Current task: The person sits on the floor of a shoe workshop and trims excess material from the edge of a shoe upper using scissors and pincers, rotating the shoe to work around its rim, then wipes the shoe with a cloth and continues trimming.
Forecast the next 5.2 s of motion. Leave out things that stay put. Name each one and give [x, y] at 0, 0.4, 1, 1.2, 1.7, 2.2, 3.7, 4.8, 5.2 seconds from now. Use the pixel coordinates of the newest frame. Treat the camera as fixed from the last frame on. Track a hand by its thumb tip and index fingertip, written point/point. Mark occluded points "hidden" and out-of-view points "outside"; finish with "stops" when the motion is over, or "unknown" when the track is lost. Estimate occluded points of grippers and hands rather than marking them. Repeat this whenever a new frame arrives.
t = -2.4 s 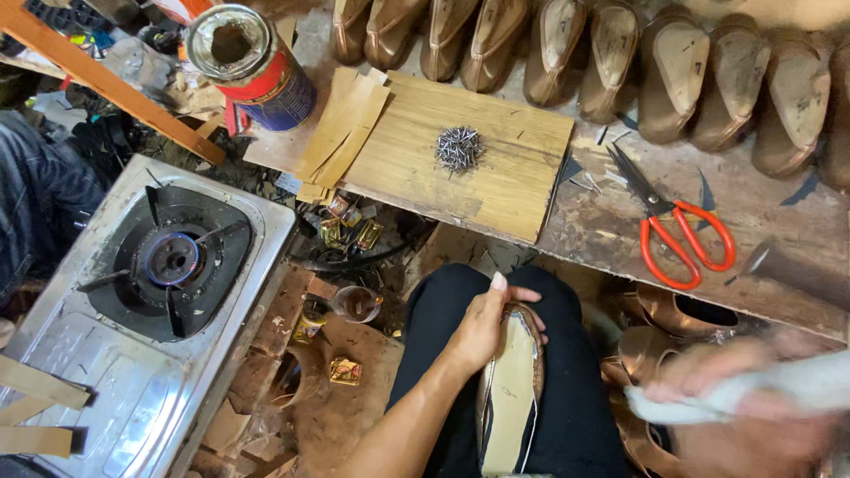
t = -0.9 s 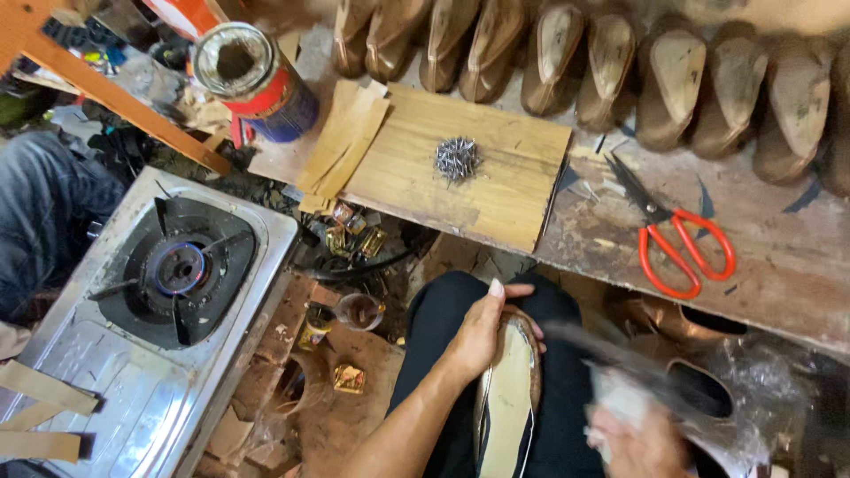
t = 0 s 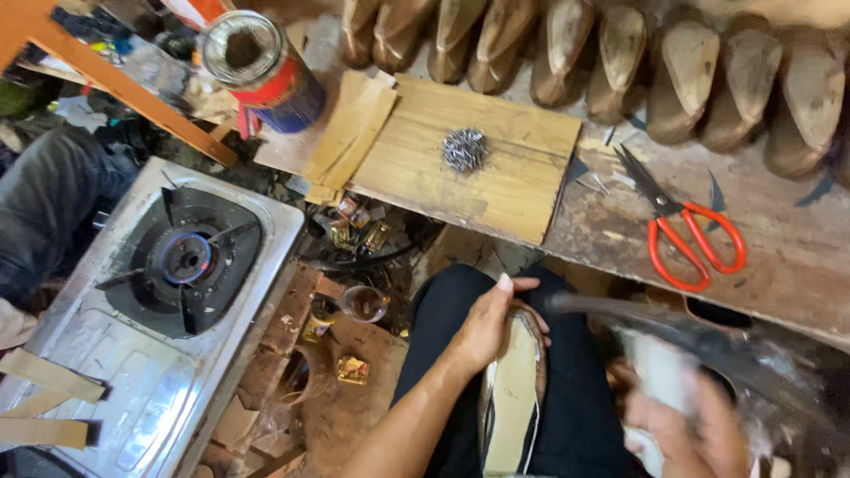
bronze shoe on a last: [511, 389] [515, 395] [513, 400] [488, 408] [476, 423] [494, 440] [528, 403] [535, 471] [515, 439]
hammer with white-wrapped handle: [661, 369] [703, 428] [603, 408] [768, 467] [559, 446] [589, 446] outside stops
left hand: [502, 277]/[537, 284] [506, 280]/[537, 285] [497, 296]/[526, 315] [452, 309]/[492, 330] [427, 323]/[469, 350] [453, 344]/[492, 369] [442, 289]/[474, 286] [503, 368]/[512, 335] outside/[510, 347]
right hand: [623, 400]/[630, 365] [655, 456]/[629, 422] [602, 437]/[612, 403] outside/[694, 421] [557, 452]/[568, 411] [591, 452]/[604, 407] [576, 442]/[564, 395] outside/[561, 418] [513, 444]/[529, 343]

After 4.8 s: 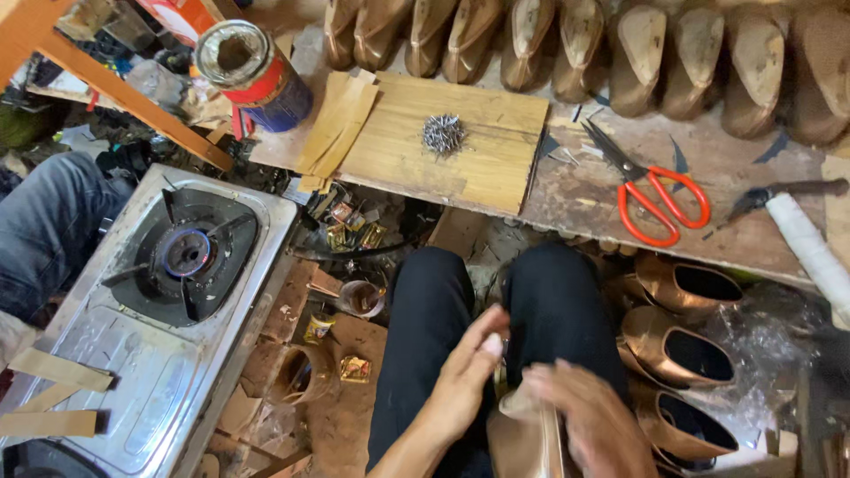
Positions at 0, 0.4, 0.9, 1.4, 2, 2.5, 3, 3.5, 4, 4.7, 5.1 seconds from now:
bronze shoe on a last: [526, 432] [504, 399] [515, 402] [524, 400] [498, 391] [499, 396] [531, 417] [510, 404] [505, 395] [508, 373] [494, 383]
pincers with white-wrapped handles: [509, 466] [509, 466] [509, 466] [509, 466] outside [600, 476] [586, 409] [562, 394] [560, 374] [497, 159] [531, 250]
left hand: [490, 336]/[500, 309] [496, 446]/[494, 313] [533, 427]/[521, 309] [549, 407]/[530, 303] [510, 364]/[482, 293] [503, 367]/[480, 295] [545, 403]/[525, 312] [524, 378]/[490, 298] [519, 365]/[492, 291] [520, 358]/[489, 286] [506, 367]/[480, 298]
right hand: [546, 451]/[547, 378] [502, 404]/[515, 312] [550, 376]/[544, 332] [557, 338]/[556, 322] outside/[576, 456] outside/[596, 448] [609, 440]/[573, 400] [559, 407]/[546, 389] [560, 391]/[550, 355] [511, 183]/[517, 182] [535, 262]/[533, 264]

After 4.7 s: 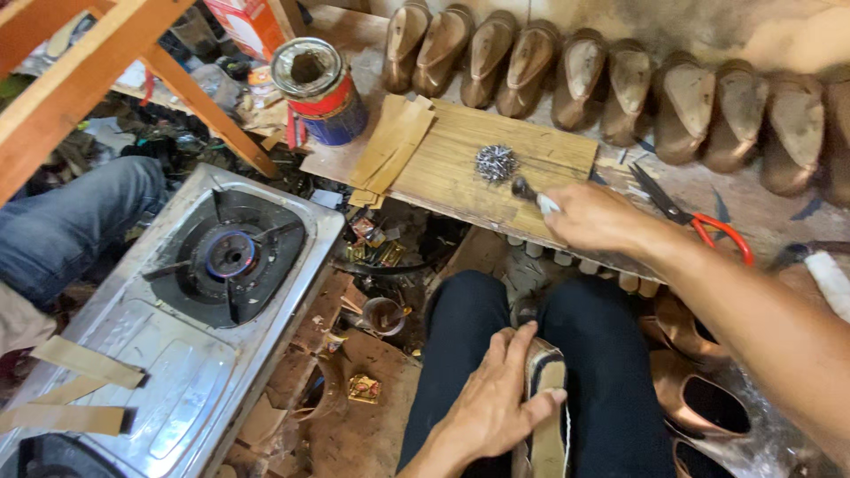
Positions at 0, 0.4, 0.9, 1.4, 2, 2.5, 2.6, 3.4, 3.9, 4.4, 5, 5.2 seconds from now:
bronze shoe on a last: [545, 412] [533, 420] [579, 432] [571, 418] [534, 417] [530, 417] [535, 421] [539, 433] [535, 432] [576, 432] [541, 397] [537, 418]
pincers with white-wrapped handles: [542, 200] [578, 291] [671, 453] [648, 418] [566, 394] [559, 389] [561, 389] [590, 393] [600, 400] [632, 452] [593, 408] [593, 423]
left hand: [559, 397]/[526, 322] [548, 405]/[519, 333] [603, 461]/[587, 370] [591, 428]/[572, 344] [544, 393]/[533, 318] [536, 364]/[530, 320] [535, 366]/[528, 321] [529, 384]/[534, 340] [538, 396]/[529, 342] [579, 436]/[580, 368] [555, 396]/[552, 334] [543, 400]/[541, 341]
right hand: [551, 224]/[556, 223] [577, 303]/[573, 305] [684, 475]/outside [640, 440]/[625, 413] [555, 401]/[569, 370] [548, 392]/[556, 366] [556, 399]/[560, 371] [565, 394]/[586, 357] [583, 413]/[587, 389] [636, 473]/[609, 468] [579, 416]/[573, 416] [589, 434]/[573, 424]

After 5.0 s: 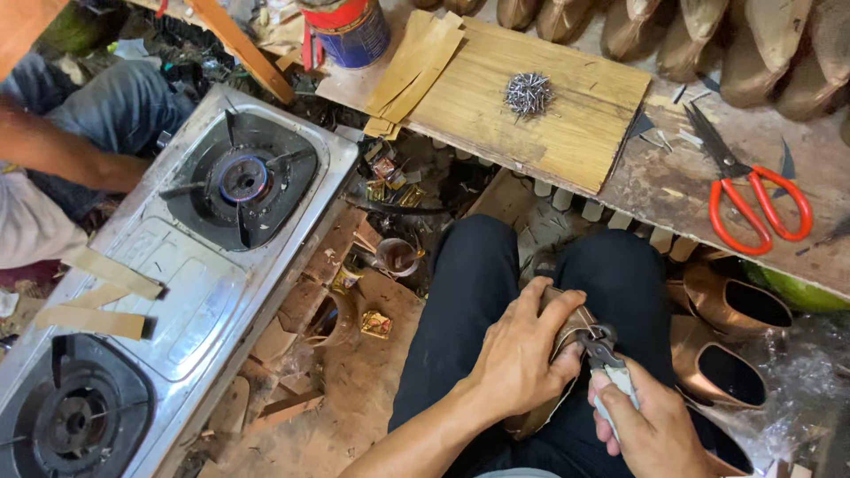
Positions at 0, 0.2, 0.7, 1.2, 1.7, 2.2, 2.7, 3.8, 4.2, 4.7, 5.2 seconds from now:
bronze shoe on a last: [558, 356] [551, 376] [558, 399] [565, 402] [558, 395] [580, 389] [579, 379] [598, 381] [595, 399] [599, 366] [596, 377]
pincers with white-wrapped handles: [611, 372] [609, 387] [612, 418] [603, 415] [593, 407] [614, 420] [622, 413] [631, 421] [680, 446] [629, 420] [624, 423]
left hand: [573, 356]/[578, 293] [560, 359]/[565, 299] [563, 388]/[569, 324] [572, 392]/[571, 328] [557, 363]/[557, 316] [583, 399]/[590, 327] [583, 396]/[603, 324] [596, 402]/[616, 328] [579, 418]/[566, 341] [594, 399]/[602, 309] [599, 400]/[617, 325]
right hand: [595, 378]/[588, 378] [603, 397]/[587, 385] [622, 428]/[578, 400] [591, 420]/[578, 429] [580, 410]/[558, 395] [613, 439]/[596, 409] [605, 421]/[598, 389] [616, 426]/[619, 393] [667, 444]/[659, 443] [623, 432]/[620, 398] [627, 446]/[602, 417]

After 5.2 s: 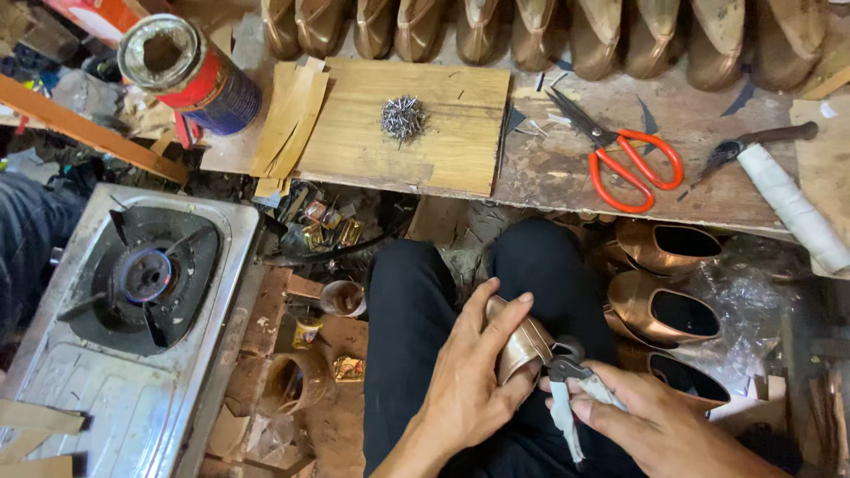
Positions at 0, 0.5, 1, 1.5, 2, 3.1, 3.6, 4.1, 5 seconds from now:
bronze shoe on a last: [521, 352] [511, 347] [514, 346] [503, 354] [512, 356] [552, 351] [508, 336] [103, 237] [175, 274]
pincers with white-wrapped handles: [572, 384] [573, 373] [579, 397] [564, 370] [563, 378] [657, 380] [604, 348] [527, 352] [525, 364]
left hand: [531, 372]/[524, 297] [522, 366]/[520, 298] [525, 373]/[522, 300] [515, 355]/[510, 292] [514, 354]/[502, 293] [515, 408]/[504, 334] [479, 429]/[462, 325] [186, 295]/[75, 259] [192, 355]/[119, 300]
right hand: [578, 406]/[554, 384] [561, 387]/[548, 366] [563, 399]/[562, 359] [548, 379]/[539, 345] [549, 387]/[542, 372] [648, 384]/[627, 371] [606, 358]/[585, 343] [513, 356]/[507, 326] [520, 374]/[514, 338]

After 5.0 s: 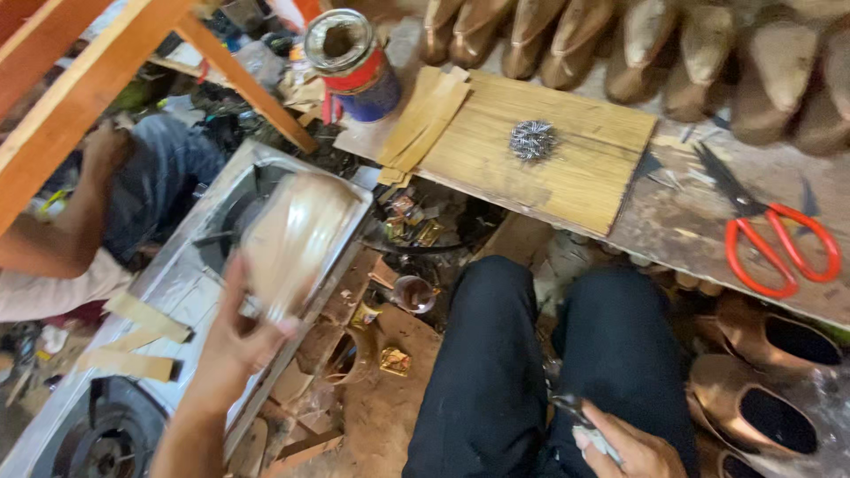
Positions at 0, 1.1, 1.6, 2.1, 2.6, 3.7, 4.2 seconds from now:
bronze shoe on a last: [295, 246] [570, 319] [585, 323] [597, 329] stops
pincers with white-wrapped handles: [590, 430] [573, 384] [566, 387] [593, 403] [580, 387] [649, 381] [635, 378]
left hand: [292, 323]/[245, 255] [521, 359]/[525, 325] [544, 348]/[554, 318] [553, 371]/[573, 328] [557, 349]/[570, 316] [565, 366]/[605, 321] [590, 352]/[608, 310]
right hand: [582, 439]/[583, 398] [582, 410]/[568, 349] [583, 417]/[576, 363] [597, 423]/[583, 387] [586, 408]/[590, 366] [644, 407]/[638, 356] [652, 410]/[652, 366]

